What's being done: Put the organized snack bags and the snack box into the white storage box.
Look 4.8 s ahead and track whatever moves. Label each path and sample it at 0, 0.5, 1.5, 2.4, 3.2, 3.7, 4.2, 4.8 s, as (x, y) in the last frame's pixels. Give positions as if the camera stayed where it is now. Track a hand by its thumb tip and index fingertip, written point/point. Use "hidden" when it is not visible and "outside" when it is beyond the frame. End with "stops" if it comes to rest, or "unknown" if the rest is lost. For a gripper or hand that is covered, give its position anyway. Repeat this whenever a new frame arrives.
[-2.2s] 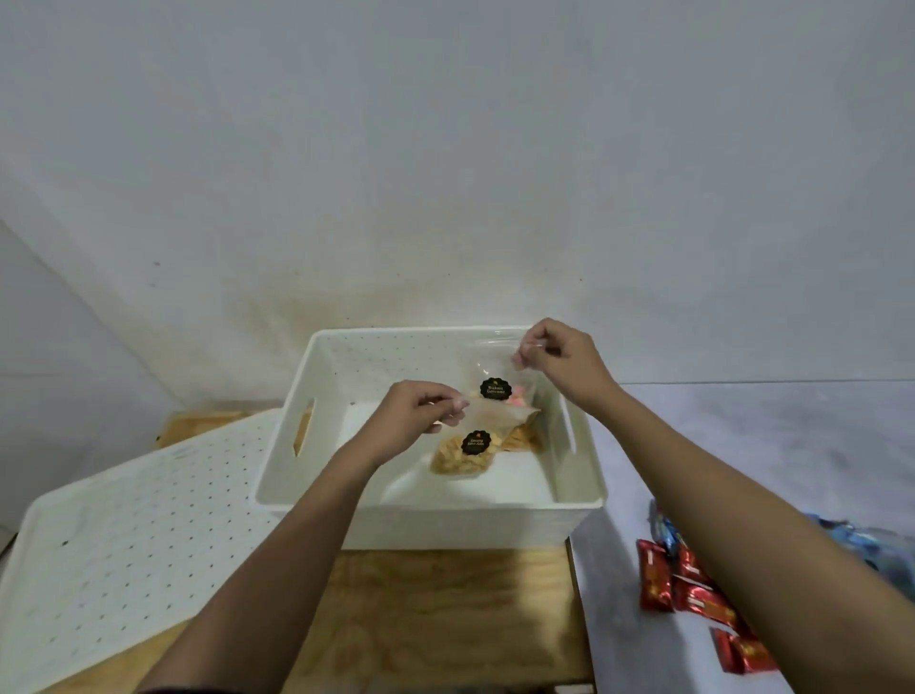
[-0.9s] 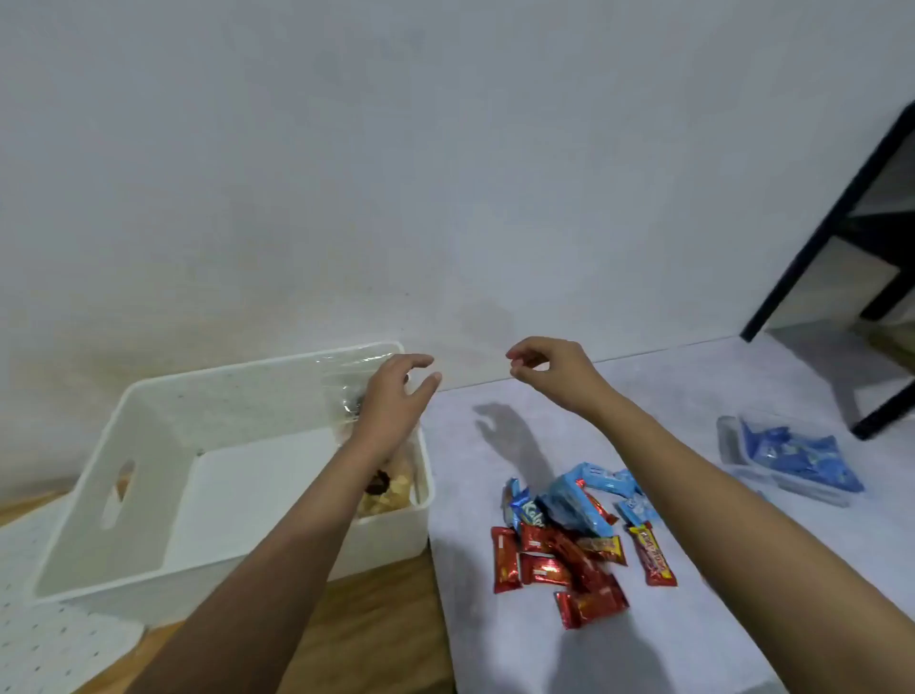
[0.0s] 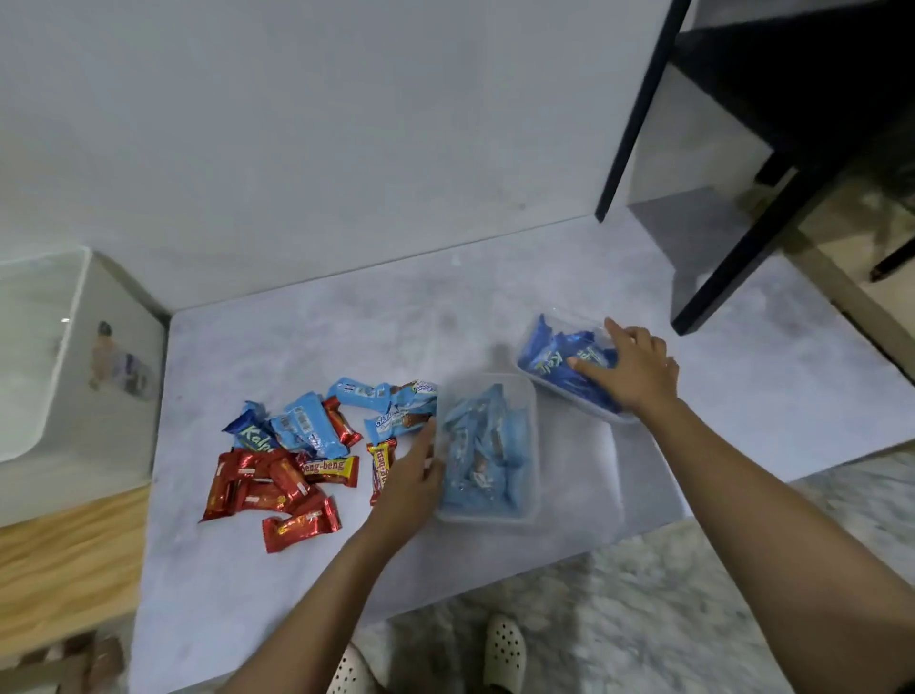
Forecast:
clear box of dark blue snacks: (575, 365) (611, 378) (515, 415) (47, 240) outside outside outside outside
clear box of light blue snacks: (485, 448) (499, 430) (479, 465) (72, 339) outside (27, 453) outside outside
left hand: (439, 455)/(444, 414) (463, 443)/(457, 399) (469, 435)/(455, 397) outside outside outside outside outside
right hand: (573, 358)/(609, 319) (669, 371)/(663, 368) (560, 407)/(565, 364) (9, 245)/(51, 151) outside outside outside outside

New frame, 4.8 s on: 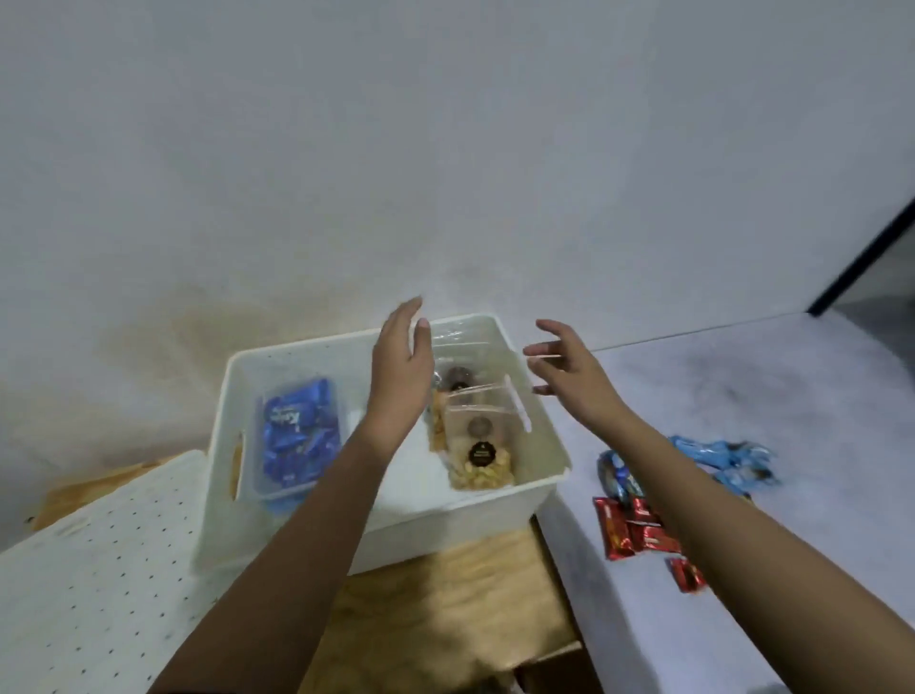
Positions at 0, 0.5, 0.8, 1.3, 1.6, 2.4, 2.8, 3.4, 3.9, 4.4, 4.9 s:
handful of dark blue and red candy bars: (618, 494) (618, 494) (632, 489) (596, 423) (585, 409) (596, 446) (612, 431) (439, 362) (376, 444) (384, 468) (384, 468)
handful of red and light blue candy bars: (678, 477) (678, 477) (678, 477) (678, 411) (659, 401) (699, 407) (728, 390) (538, 339) (415, 407) (484, 453) (484, 453)
left hand: (418, 321)/(418, 299) (678, 571)/(640, 496) (684, 544)/(647, 466) (661, 460)/(624, 407) (641, 425)/(608, 392) (647, 443)/(617, 436) (653, 420)/(638, 426) (470, 346)/(462, 354) (385, 422)/(384, 415) (569, 317)/(570, 313) (707, 481)/(674, 417)
right hand: (524, 359)/(528, 324) (728, 570)/(767, 515) (699, 549)/(723, 474) (678, 457)/(681, 385) (656, 429)/(639, 397) (696, 406)/(692, 385) (727, 391)/(727, 368) (525, 348)/(522, 318) (404, 416)/(402, 386) (641, 369)/(647, 329) (722, 452)/(719, 424)

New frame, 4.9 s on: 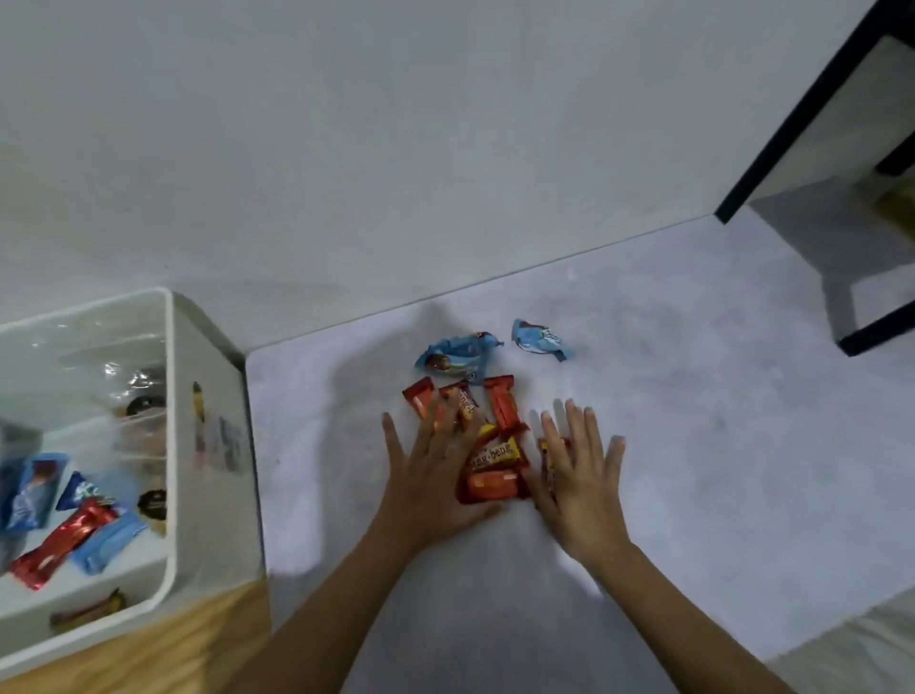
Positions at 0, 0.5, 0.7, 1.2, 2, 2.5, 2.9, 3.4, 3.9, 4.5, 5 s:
handful of light blue and red-yellow candy bars: (460, 401) (465, 388) (454, 390) (451, 406) (432, 412) (433, 414) (434, 425) (445, 418) (444, 412) (453, 416) (452, 419)
handful of red and blue candy bars: (522, 379) (522, 365) (519, 362) (512, 355) stops
left hand: (506, 497)/(478, 406) (503, 399)/(474, 320) (489, 398)/(460, 327) (514, 446)/(455, 356) (467, 416)/(439, 371) (459, 403)/(438, 359) (470, 479)/(445, 382) (488, 418)/(444, 366) (476, 408)/(437, 359) (487, 432)/(461, 381) (475, 431)/(459, 411)
right hand: (529, 456)/(542, 408) (494, 400)/(514, 322) (490, 422)/(509, 330) (499, 357)/(494, 320) (489, 375)/(489, 350) stops

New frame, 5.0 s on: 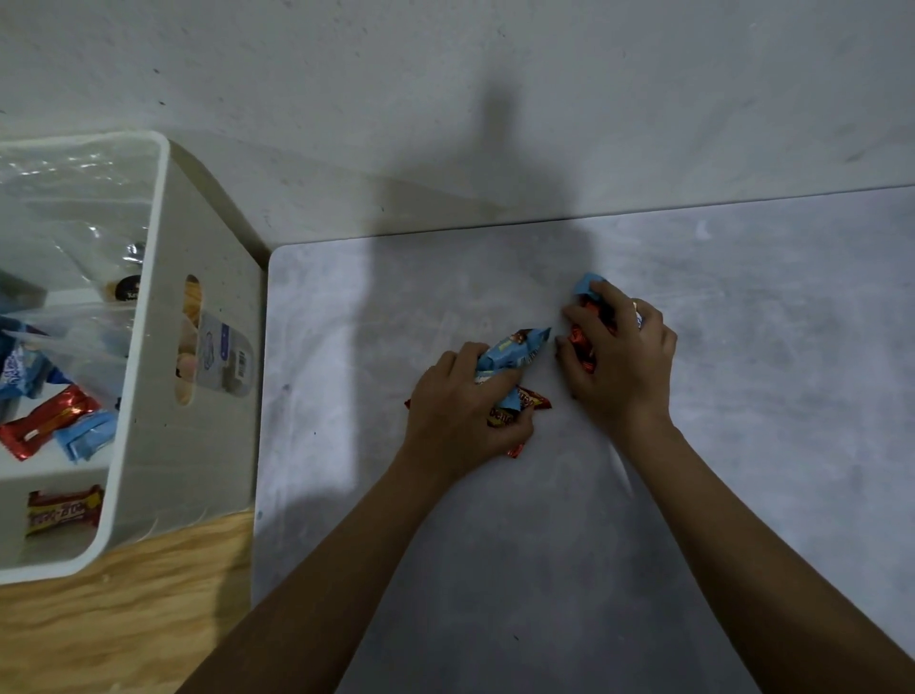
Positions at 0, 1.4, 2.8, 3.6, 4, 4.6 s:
handful of light blue and red-yellow candy bars: (500, 384) (472, 349) (8, 185) (51, 420) stops
handful of red and blue candy bars: (589, 328) (592, 348) (269, 186) (144, 388) stops
left hand: (527, 409)/(512, 378) (495, 359)/(479, 349) outside outside outside outside
right hand: (563, 338)/(570, 313) (563, 353)/(564, 321) outside outside outside outside

